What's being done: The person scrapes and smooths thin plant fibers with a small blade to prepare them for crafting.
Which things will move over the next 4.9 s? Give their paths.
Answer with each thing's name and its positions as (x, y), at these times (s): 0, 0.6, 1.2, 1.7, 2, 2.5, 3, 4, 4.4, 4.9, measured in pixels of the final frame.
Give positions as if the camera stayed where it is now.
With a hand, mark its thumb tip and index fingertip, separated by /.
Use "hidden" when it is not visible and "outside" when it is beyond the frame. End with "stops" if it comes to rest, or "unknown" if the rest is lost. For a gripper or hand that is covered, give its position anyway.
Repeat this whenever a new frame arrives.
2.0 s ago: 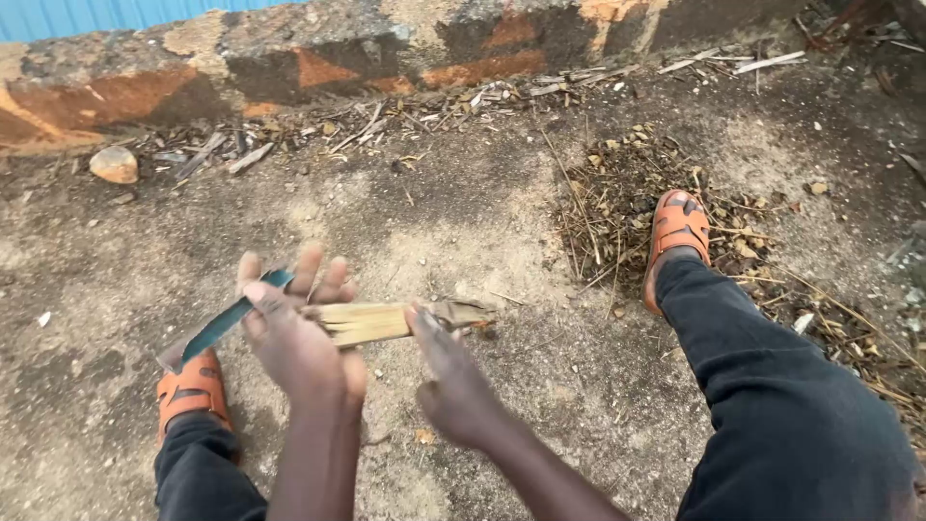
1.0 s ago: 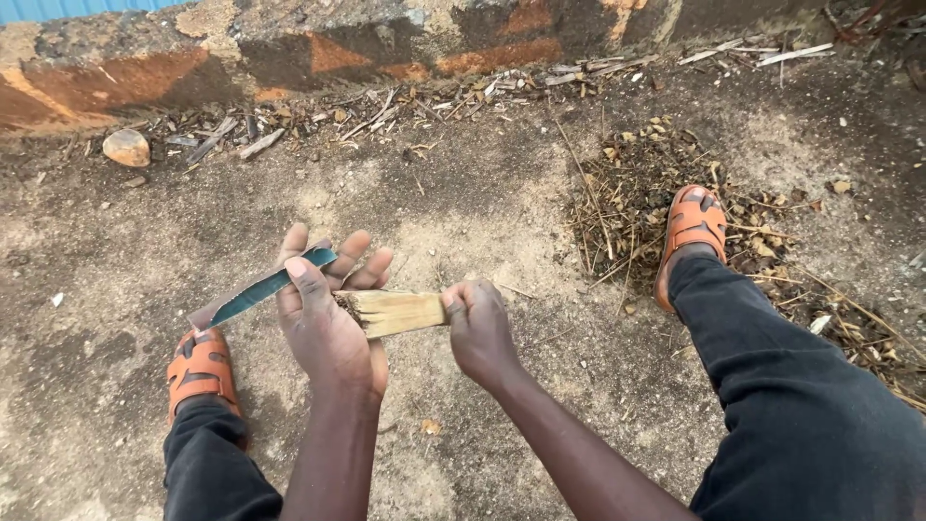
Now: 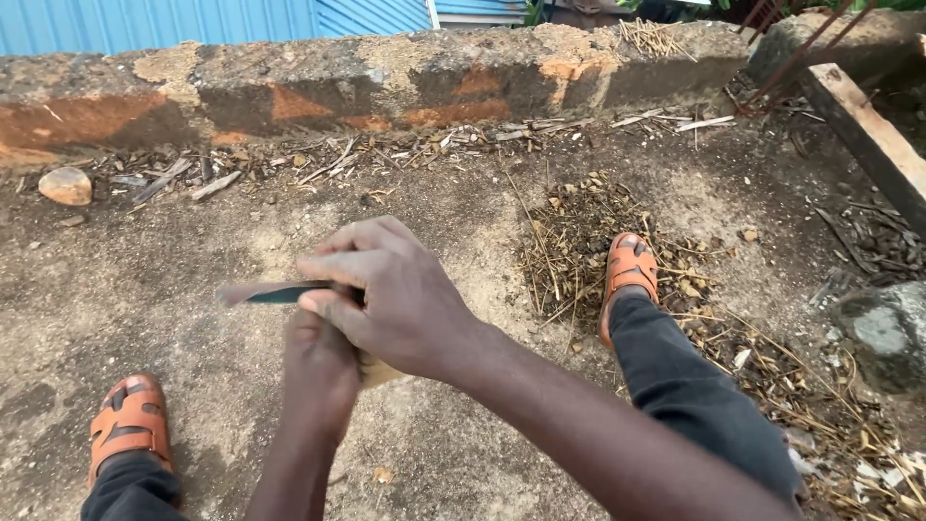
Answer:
flat pale piece of wood: (376, 372) (361, 329) (359, 339) (353, 337) (351, 335) (383, 321) (354, 325) (375, 318) stops
curled green and brown sandpaper strip: (287, 294) (420, 276) (361, 319) (364, 320) (372, 326) (396, 284) (358, 305) (386, 301) stops
left hand: (337, 288)/(377, 300) (275, 290)/(295, 277) (298, 286)/(318, 271) (296, 284)/(319, 268) (305, 280)/(332, 263) (338, 273)/(360, 262) (307, 275)/(350, 255) (324, 271)/(361, 252) (318, 272)/(355, 251) (309, 272)/(350, 252)
right hand: (318, 291)/(314, 259) (410, 285)/(409, 298) (375, 327)/(371, 308) (373, 336)/(377, 321) (379, 341)/(378, 325) (396, 296)/(392, 293) (371, 316)/(371, 312) (399, 312)/(396, 298) (400, 320)/(397, 293) (410, 322)/(412, 297)

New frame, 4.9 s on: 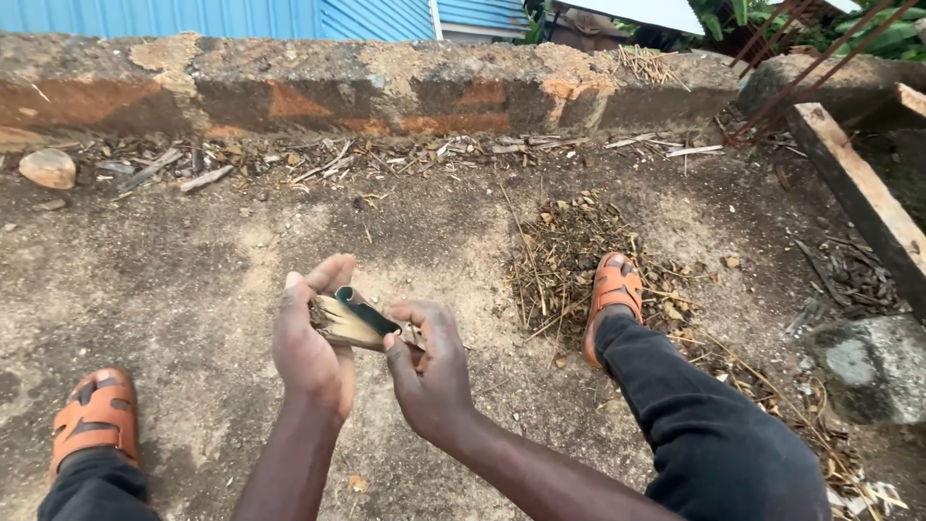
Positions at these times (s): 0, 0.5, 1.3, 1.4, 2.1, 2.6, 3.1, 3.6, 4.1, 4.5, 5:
curled green and brown sandpaper strip: (368, 313) (362, 305) (351, 302) (357, 302) (367, 309) (355, 307) (355, 304) (363, 315) (372, 307) (341, 302) (370, 313)
left hand: (288, 281)/(332, 262) (293, 280)/(337, 262) (303, 280)/(347, 258) (304, 280)/(349, 262) (308, 287)/(344, 256) (301, 286)/(343, 258) (312, 276)/(342, 254) (323, 275)/(344, 254) (323, 280)/(353, 258) (323, 280)/(373, 263) (320, 284)/(365, 265)
right hand: (391, 338)/(394, 311) (387, 322)/(376, 311) (373, 323)/(358, 308) (382, 324)/(368, 315) (379, 328)/(363, 311) (383, 332)/(364, 316) (381, 342)/(362, 303) (376, 333)/(372, 320) (383, 316)/(380, 319) (367, 308)/(362, 313) (383, 315)/(379, 323)

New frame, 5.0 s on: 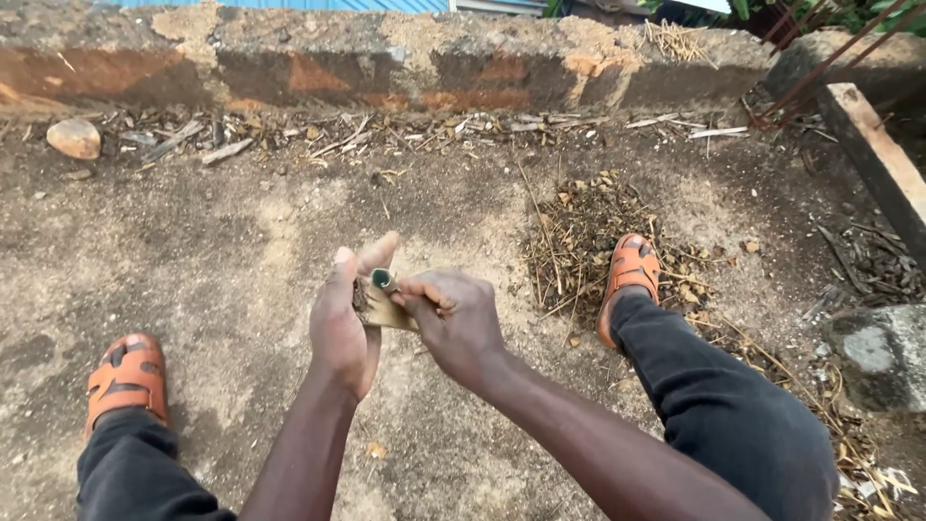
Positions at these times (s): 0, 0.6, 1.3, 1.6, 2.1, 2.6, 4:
curled green and brown sandpaper strip: (389, 285) (385, 274) (371, 276) (367, 271) (384, 270) (391, 285) (382, 275)
left hand: (341, 255)/(385, 239) (347, 247)/(390, 235) (340, 256)/(393, 238) (342, 261)/(392, 241) (344, 255)/(393, 238) (344, 255)/(392, 238) (361, 265)/(405, 241)

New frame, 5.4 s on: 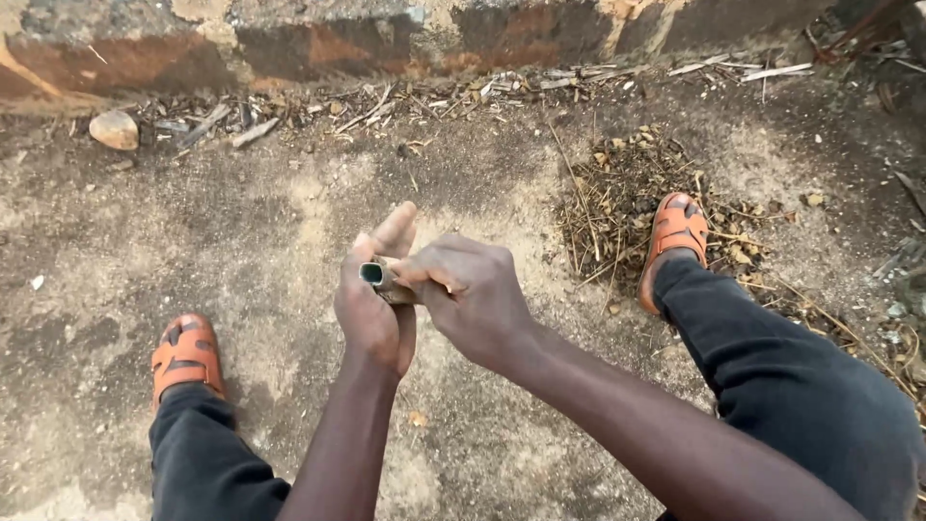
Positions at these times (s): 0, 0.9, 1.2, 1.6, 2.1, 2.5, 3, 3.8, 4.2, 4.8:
flat pale piece of wood: (399, 292) (408, 288) (412, 290) (410, 286) (391, 269) (396, 288) (400, 293) (398, 287) (404, 287) (406, 283)
curled green and brown sandpaper strip: (382, 275) (412, 275) (420, 275) (421, 266) (375, 285) (382, 272) (384, 276) (388, 267) (400, 266) (423, 268)
left hand: (357, 240)/(399, 209) (357, 242)/(396, 213) (364, 239)/(401, 207) (365, 241)/(392, 211) (350, 238)/(391, 207) (351, 243)/(386, 213) (347, 252)/(393, 224) (346, 244)/(382, 214) (355, 236)/(391, 200) (355, 238)/(378, 206)
right hand: (411, 276)/(405, 281) (428, 282)/(418, 279) (428, 277)/(424, 277) (434, 272)/(427, 272) (404, 284)/(394, 281) (404, 280)/(395, 280) (404, 278)/(396, 280) (407, 268)/(402, 271) (419, 272)/(416, 273) (433, 278)/(433, 278)

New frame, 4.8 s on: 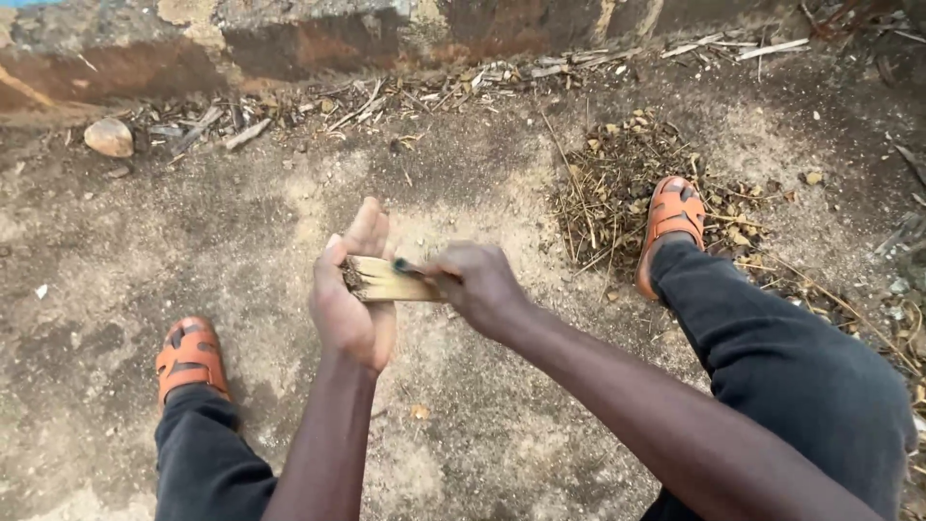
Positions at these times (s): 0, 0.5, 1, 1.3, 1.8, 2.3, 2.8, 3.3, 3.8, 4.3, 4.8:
flat pale piece of wood: (395, 284) (381, 286) (399, 283) (401, 282) (385, 282) (377, 276) (394, 280) (380, 275) stops
curled green and brown sandpaper strip: (412, 268) (373, 264) (425, 266) (432, 268) (410, 275) (405, 281) (427, 265) (371, 283) (394, 244) (384, 256) (391, 253)
left hand: (341, 241)/(364, 207) (332, 239)/(365, 201) (345, 240)/(369, 201) (339, 239)/(371, 201) (333, 237)/(366, 204) (318, 244)/(353, 208) (330, 242)/(362, 201) (334, 236)/(363, 197) (328, 236)/(354, 199) stops
right hand: (423, 277)/(423, 278) (397, 277)/(392, 266) (435, 270)/(429, 274) (440, 270)/(438, 276) (419, 265)/(417, 277) (413, 279)/(416, 291) (436, 279)/(440, 288) (392, 277)/(388, 273) (411, 270)/(403, 256) (412, 289)/(405, 278) (423, 281)/(418, 268)

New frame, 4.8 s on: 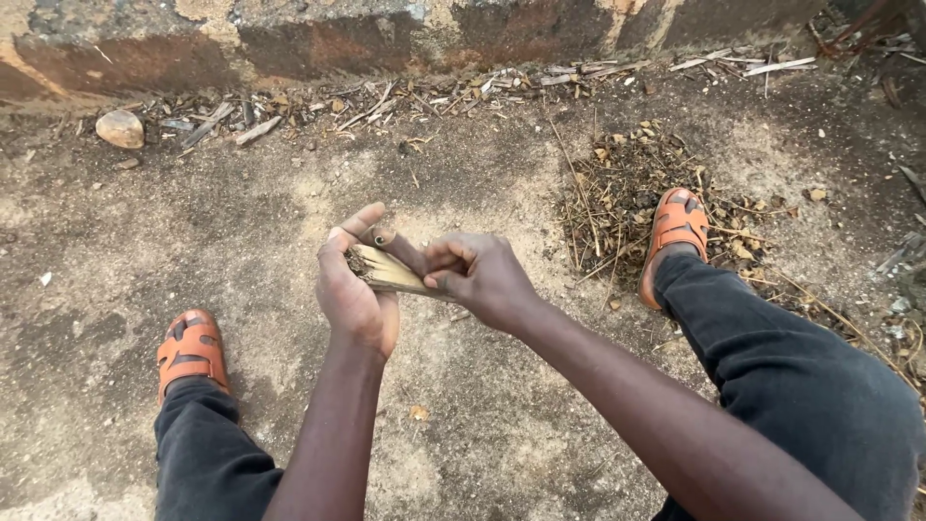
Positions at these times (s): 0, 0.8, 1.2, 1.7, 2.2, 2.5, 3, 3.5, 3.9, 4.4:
curled green and brown sandpaper strip: (402, 250) (402, 240) (375, 237) (397, 254) (383, 243) (364, 252) (388, 266) (364, 270) (377, 279) (407, 270)
left hand: (340, 233)/(372, 208) (353, 233)/(388, 208) (339, 227)/(380, 192) (357, 229)/(382, 196) (348, 232)/(380, 193) (345, 231)/(380, 199) (345, 235)/(367, 199) stops
right hand: (432, 279)/(427, 266) (414, 263)/(407, 263) (409, 262)/(397, 258) (422, 260)/(415, 268) (408, 260)/(398, 256) (398, 266)/(388, 261) (411, 279)/(400, 276) (393, 276)/(387, 273) (402, 278)/(394, 276) (424, 280)/(417, 279)

